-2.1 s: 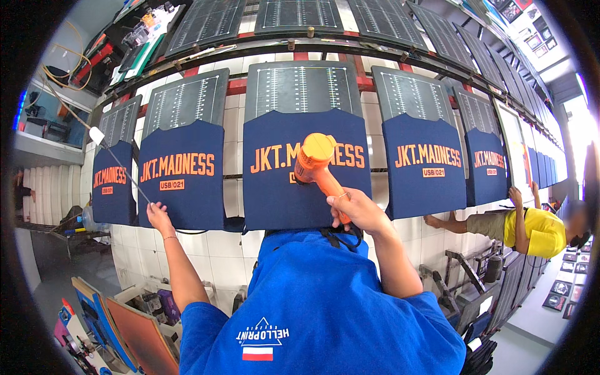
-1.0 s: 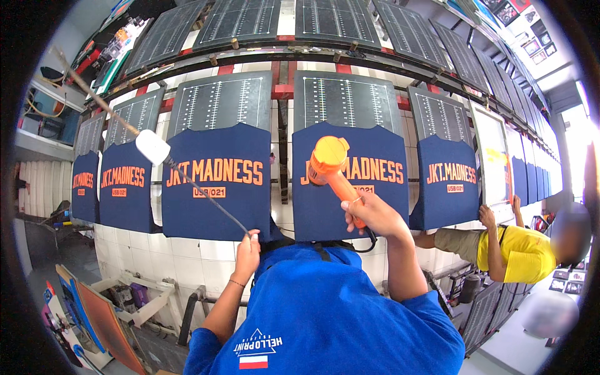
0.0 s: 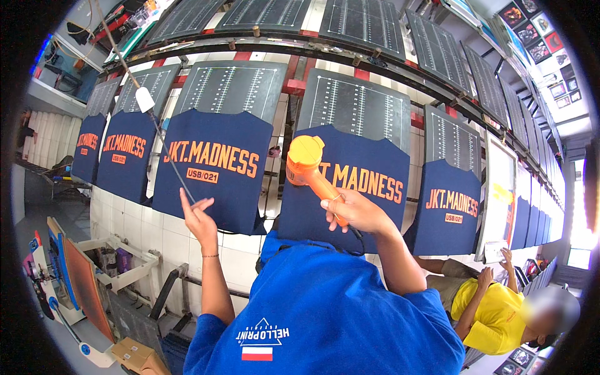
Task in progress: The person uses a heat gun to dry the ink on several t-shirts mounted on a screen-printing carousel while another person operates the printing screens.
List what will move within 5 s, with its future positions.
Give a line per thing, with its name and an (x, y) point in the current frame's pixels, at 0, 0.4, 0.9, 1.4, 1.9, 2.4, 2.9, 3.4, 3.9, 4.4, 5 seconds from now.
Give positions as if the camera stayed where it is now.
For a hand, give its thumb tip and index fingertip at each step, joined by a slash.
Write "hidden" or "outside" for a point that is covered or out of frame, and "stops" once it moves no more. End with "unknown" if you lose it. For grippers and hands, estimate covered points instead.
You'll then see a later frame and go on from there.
orange heat gun: (307, 165) (319, 166) (328, 164) (343, 149) (344, 173) (358, 158) (367, 165) (372, 177) (381, 174) (391, 161) (399, 160)
left hand: (194, 207)/(181, 189) (214, 192)/(202, 173) (209, 190)/(195, 170) (217, 190)/(209, 169) (213, 179)/(195, 170) (229, 164)/(210, 155) (248, 170)/(233, 154) (209, 161)/(194, 157) (255, 177)/(238, 162) (310, 218)/(295, 199) (318, 178)/(305, 158)
right hand: (323, 202)/(325, 207) (331, 204)/(334, 207) (339, 202)/(339, 205) (346, 185)/(346, 192) (352, 212)/(351, 216) (358, 195)/(358, 202) (368, 200)/(368, 207) (375, 214)/(375, 220) (381, 208)/(378, 215) (390, 195)/(387, 202) (397, 193)/(393, 198)

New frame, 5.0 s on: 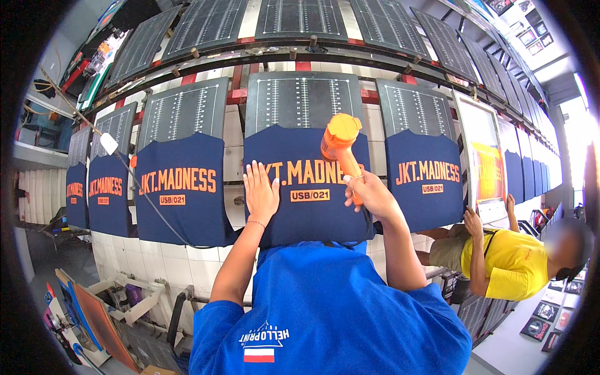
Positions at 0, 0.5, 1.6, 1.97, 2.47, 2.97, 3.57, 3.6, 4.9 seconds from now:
orange heat gun: (341, 143) (344, 151) (355, 165) (375, 173) (374, 154) (384, 174) (380, 154) (381, 154) (345, 188)
left hand: (275, 180)/(259, 164) (285, 206)/(271, 185) (290, 197)/(280, 175) (276, 167)/(264, 150) (282, 198)/(272, 176) (279, 175)/(269, 156) (274, 172)/(263, 153) (276, 173)/(265, 154) (181, 191)/(167, 192)
right hand: (345, 178)/(345, 183) (348, 188)/(350, 194) (360, 200)/(359, 205) (372, 207)/(370, 213) (370, 184)/(368, 191) (381, 208)/(378, 212) (377, 185)/(374, 190) (378, 185)/(375, 190) (350, 224)/(349, 228)

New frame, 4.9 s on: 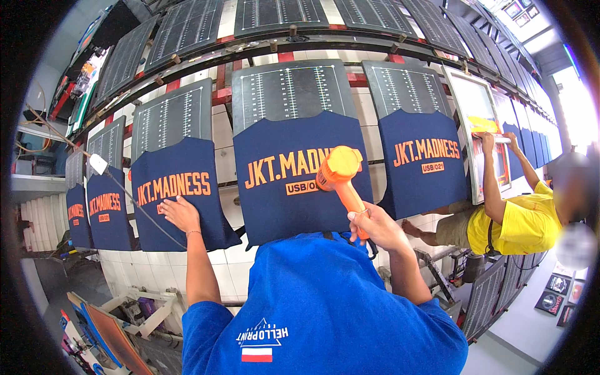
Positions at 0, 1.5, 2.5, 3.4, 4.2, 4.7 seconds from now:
orange heat gun: (340, 175) (304, 177) (341, 178) (424, 137) (422, 147) (424, 136)
power cord with white plug: (105, 171) (105, 171) (131, 203) (304, 128) (268, 144) (263, 135)
left hand: (178, 197)/(164, 200) (181, 205)/(166, 199) (253, 251)/(257, 248) (329, 217)/(328, 208) (319, 212)/(309, 203) (318, 212)/(309, 203)
right hand: (349, 212)/(349, 216) (318, 217)/(322, 219) (348, 222)/(346, 216) (439, 165)/(435, 169) (441, 172)/(438, 175) (440, 163)/(437, 166)

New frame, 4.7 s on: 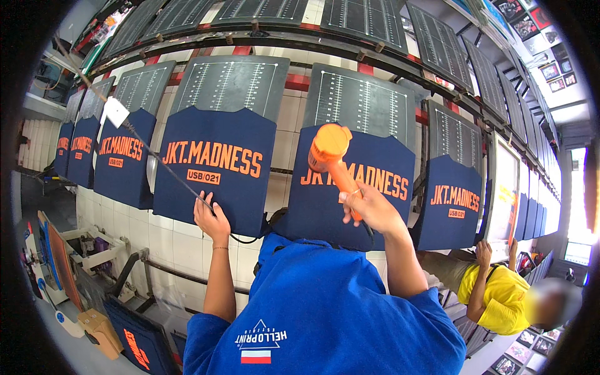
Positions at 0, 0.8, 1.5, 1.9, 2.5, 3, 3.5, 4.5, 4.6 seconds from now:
orange heat gun: (330, 155) (350, 146) (349, 168) (359, 168) (365, 167) (375, 158) (380, 175) (399, 159) (397, 169)
power cord with white plug: (124, 121) (123, 123) (122, 118) (124, 115) (128, 103) stops
left hand: (214, 205)/(210, 194) (214, 205)/(209, 194) (209, 203)/(207, 195) (210, 202)/(204, 195) (211, 196)/(187, 190) (248, 169)/(229, 158) (212, 163)/(194, 161) (260, 180)/(241, 168) (266, 182)/(247, 169)
right hand: (340, 195)/(342, 198) (354, 183)/(355, 189) (360, 206)/(359, 209) (372, 205)/(372, 209) (375, 205)/(374, 208) (378, 195)/(376, 200) (383, 212)/(382, 217) (397, 194)/(394, 202) (397, 205)/(394, 211)

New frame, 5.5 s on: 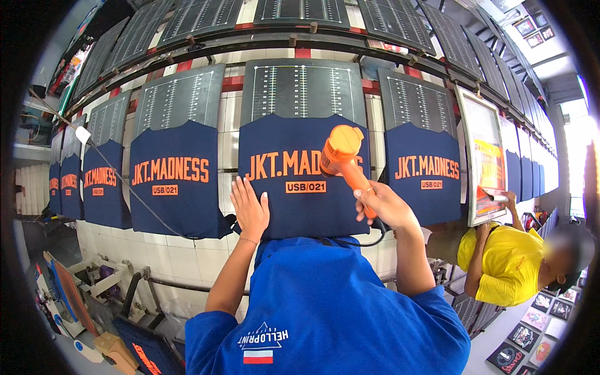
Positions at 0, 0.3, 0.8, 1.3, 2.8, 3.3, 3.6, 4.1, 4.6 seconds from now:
orange heat gun: (343, 155) (346, 138) (359, 139) (358, 143) (386, 156) (380, 152) (390, 163) (379, 169) (345, 184)
left hand: (263, 194)/(244, 178) (268, 168)/(249, 153) (279, 187)/(263, 168) (266, 161)/(251, 144) (280, 183)/(269, 162) (273, 166)/(260, 148) (285, 194)/(274, 172) (269, 161)/(257, 142) (274, 197)/(265, 173)
right hand: (355, 190)/(356, 196) (353, 175)/(353, 180) (363, 176)/(362, 181) (362, 179)/(360, 185) (385, 190)/(381, 194) (381, 186)/(377, 192) (387, 199)/(383, 203) (372, 206)/(368, 210) (348, 219)/(347, 225)

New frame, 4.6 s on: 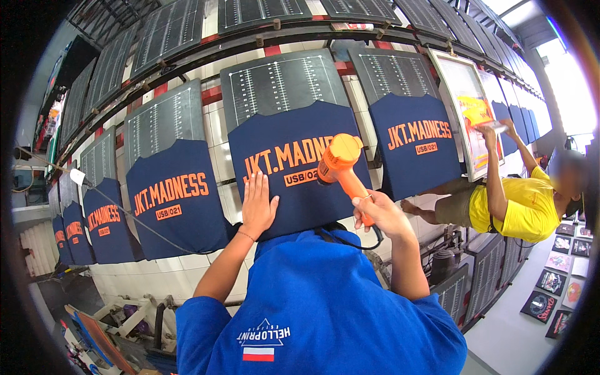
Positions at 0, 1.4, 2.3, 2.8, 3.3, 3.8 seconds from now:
orange heat gun: (341, 163) (312, 169) (276, 164) (238, 174) (242, 156) (241, 148)
left hand: (276, 194)/(262, 173) (270, 190)/(257, 169) (185, 204)/(168, 205) (185, 202)/(168, 204) (188, 197)/(171, 197) (206, 189)/(189, 181)
right hand: (352, 197)/(352, 203) (320, 209)/(323, 211) (289, 204)/(295, 207) (257, 209)/(265, 211) (256, 193)/(265, 195) (248, 188)/(257, 189)

